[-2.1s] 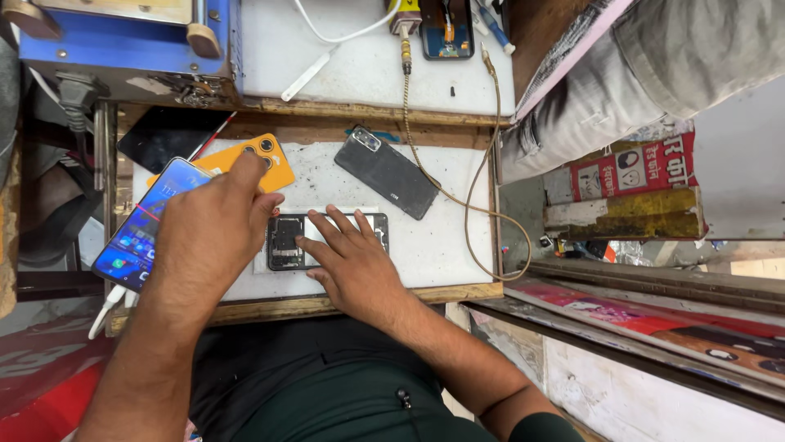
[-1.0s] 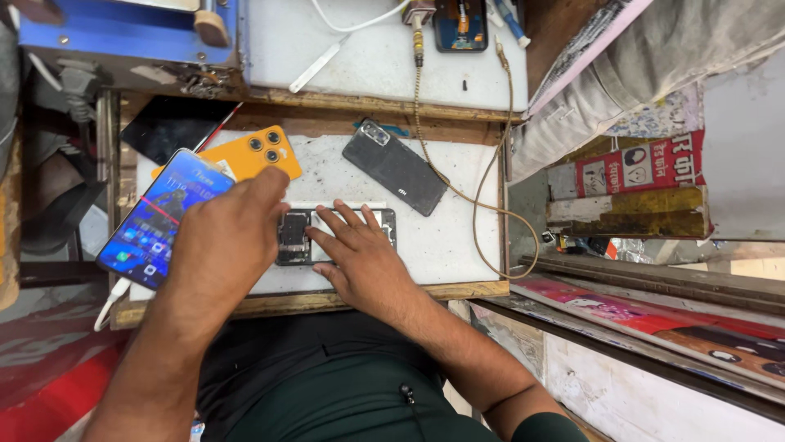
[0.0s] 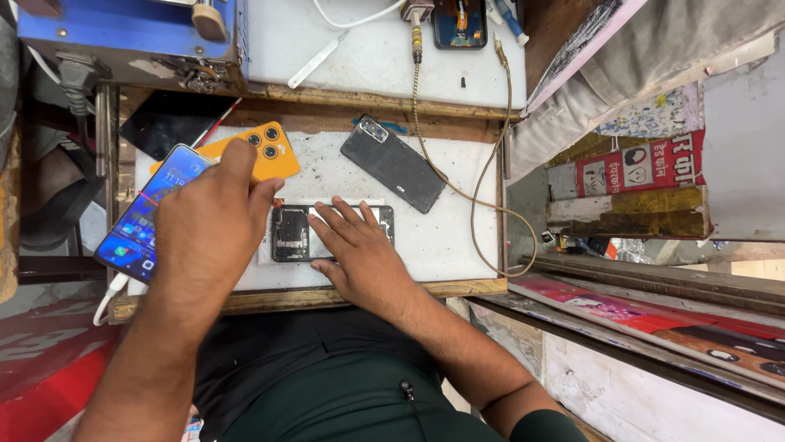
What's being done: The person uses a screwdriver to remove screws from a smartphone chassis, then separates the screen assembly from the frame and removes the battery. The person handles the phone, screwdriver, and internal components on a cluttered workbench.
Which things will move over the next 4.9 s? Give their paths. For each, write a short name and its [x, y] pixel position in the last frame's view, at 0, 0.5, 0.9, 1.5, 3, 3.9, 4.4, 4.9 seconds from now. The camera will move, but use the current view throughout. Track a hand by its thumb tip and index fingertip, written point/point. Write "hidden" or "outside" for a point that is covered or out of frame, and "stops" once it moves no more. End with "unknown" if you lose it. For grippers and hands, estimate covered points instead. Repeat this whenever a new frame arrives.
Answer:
gold precision screwdriver: [263, 194] [266, 194] [269, 194] hidden [222, 233] hidden hidden hidden
left hand: [278, 192]/[255, 171] [279, 191]/[257, 173] [283, 194]/[271, 162] [281, 199]/[271, 178] [247, 234]/[210, 212] [310, 236]/[322, 218] [312, 231]/[330, 208] [305, 229]/[316, 203]
right hand: [314, 268]/[311, 219] [315, 266]/[313, 215] [315, 266]/[313, 216] [303, 226]/[297, 207] [391, 164]/[398, 159] [340, 245]/[336, 228] [335, 241]/[332, 221] [326, 277]/[323, 254]

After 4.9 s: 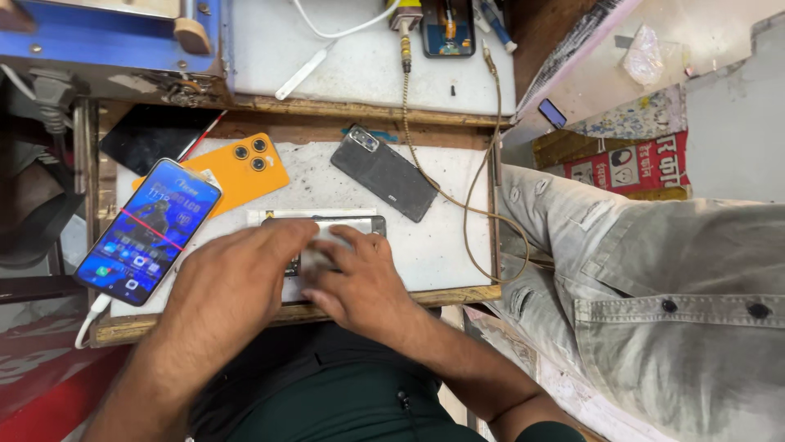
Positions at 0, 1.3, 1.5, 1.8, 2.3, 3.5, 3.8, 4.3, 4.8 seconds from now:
gold precision screwdriver: hidden [207, 268] [199, 278] [207, 280] [243, 268] hidden hidden hidden hidden
left hand: [288, 250]/[299, 222] [231, 268]/[197, 246] [224, 275]/[184, 252] [238, 280]/[203, 257] [249, 283]/[239, 258] [253, 252]/[264, 223] [268, 260]/[262, 234] [260, 254]/[245, 223] [256, 251]/[239, 230]
right hand: [314, 298]/[309, 274] [306, 258]/[300, 243] [309, 257]/[302, 238] [314, 256]/[304, 234] [361, 193]/[365, 186] [316, 264]/[295, 223] [316, 263]/[295, 227] [315, 264]/[295, 230] [317, 265]/[301, 239]

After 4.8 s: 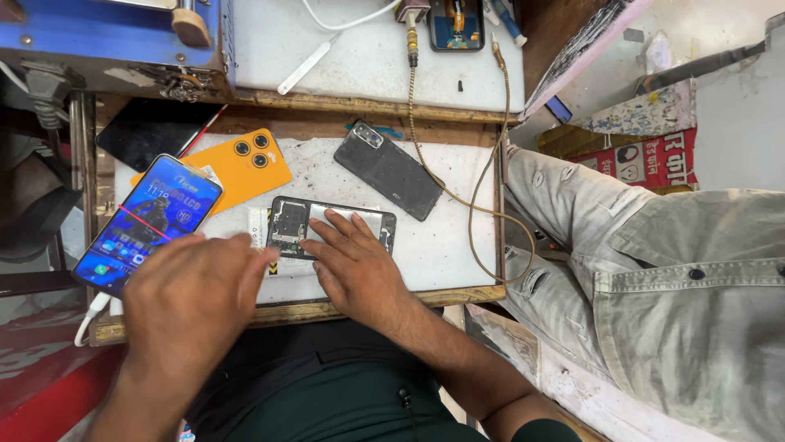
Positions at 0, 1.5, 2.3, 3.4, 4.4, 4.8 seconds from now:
gold precision screwdriver: hidden [114, 269] [181, 268] hidden [290, 254] [287, 255]
left hand: [262, 256]/[245, 236] [132, 269]/[86, 269] [206, 259]/[152, 244] [278, 286]/[306, 258] [283, 276]/[290, 251] [283, 271]/[273, 248]
right hand: [321, 267]/[305, 242] [273, 264]/[271, 252] [369, 190]/[365, 175] [306, 282]/[297, 238] [309, 286]/[302, 248] [326, 284]/[316, 259]

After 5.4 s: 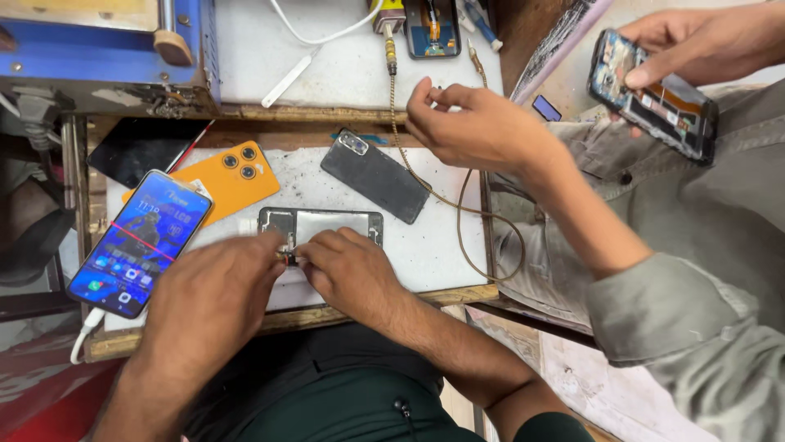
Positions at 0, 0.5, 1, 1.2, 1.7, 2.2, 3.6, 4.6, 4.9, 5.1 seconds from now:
gold precision screwdriver: [277, 257] [225, 264] [206, 271] [208, 270] [206, 276] [233, 268] hidden [267, 256] [253, 260] [240, 262]
left hand: [284, 265]/[269, 238] [245, 263]/[206, 244] [227, 268]/[185, 249] [232, 267]/[188, 252] [228, 273]/[191, 259] [258, 266]/[230, 248] [273, 262]/[280, 237] [276, 261]/[270, 228] [264, 266]/[255, 241] [256, 269]/[242, 243]
right hand: [310, 269]/[300, 252] [306, 272]/[298, 262] [303, 276]/[297, 263] [299, 272]/[298, 261] [298, 262]/[294, 255] [328, 251]/[310, 246] [296, 268]/[295, 255] [290, 264]/[292, 254] [293, 266]/[292, 255] [303, 269]/[294, 254]

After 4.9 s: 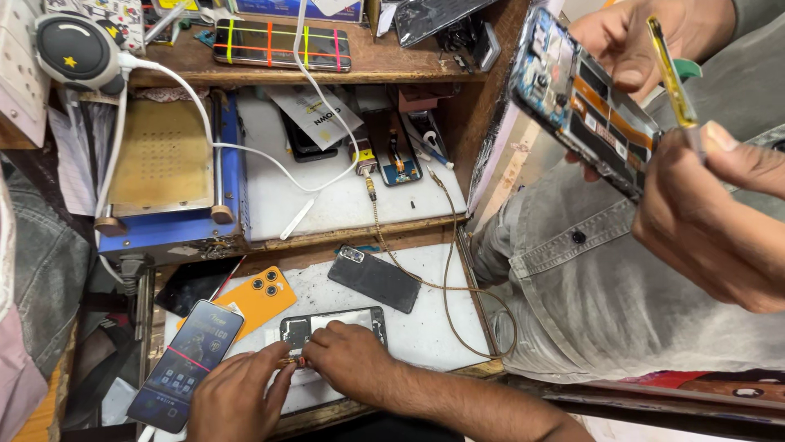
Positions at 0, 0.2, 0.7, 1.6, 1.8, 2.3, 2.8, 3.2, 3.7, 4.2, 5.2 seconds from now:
gold precision screwdriver: [281, 363] [271, 366] [233, 371] [238, 367] [238, 365] [223, 365] [206, 382] [218, 376] [222, 371] [241, 370] [307, 318]
left hand: [290, 369]/[282, 346] [284, 372]/[272, 349] [250, 370]/[225, 357] [254, 366]/[223, 354] [255, 365]/[224, 352] [241, 363]/[209, 353] [217, 386]/[209, 378] [231, 375]/[206, 369] [236, 370]/[198, 367] [256, 366]/[219, 349] [320, 320]/[301, 292]
right hand: [315, 368]/[313, 357] [324, 369]/[314, 356] [325, 354]/[315, 345] [320, 371]/[313, 364] [316, 365]/[307, 357] [311, 368]/[307, 359] [305, 373]/[308, 364] [306, 380]/[308, 369] [311, 373]/[313, 361] [393, 280]/[388, 274] [354, 372]/[348, 302]

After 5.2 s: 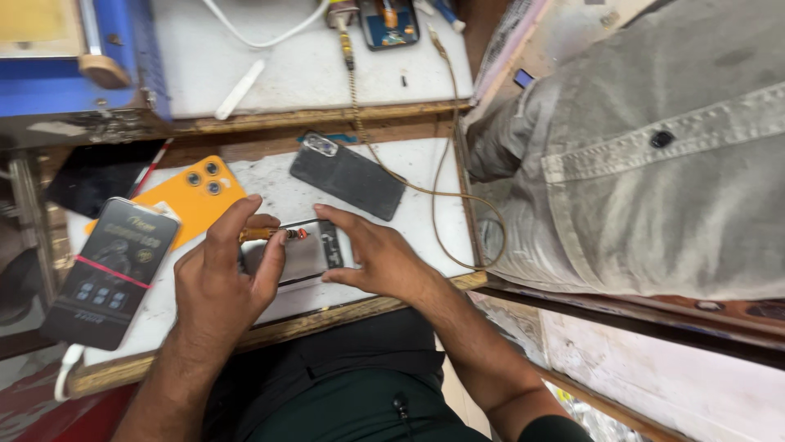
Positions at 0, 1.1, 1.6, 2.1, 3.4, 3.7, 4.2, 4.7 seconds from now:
gold precision screwdriver: [261, 233] hidden hidden hidden hidden hidden hidden [279, 224]
left hand: [280, 234]/[249, 201] [316, 246]/[336, 220] [329, 232]/[341, 205] [331, 241]/[351, 210] [332, 234]/[329, 213] [324, 230]/[324, 198] [329, 232]/[327, 202] [304, 224]/[272, 196]
right hand: [325, 286]/[317, 207] [336, 284]/[333, 197] [332, 281]/[340, 183] [334, 276]/[337, 189] [341, 248]/[337, 229] [339, 247]/[336, 228] [333, 246]/[334, 228] [331, 246]/[329, 226]

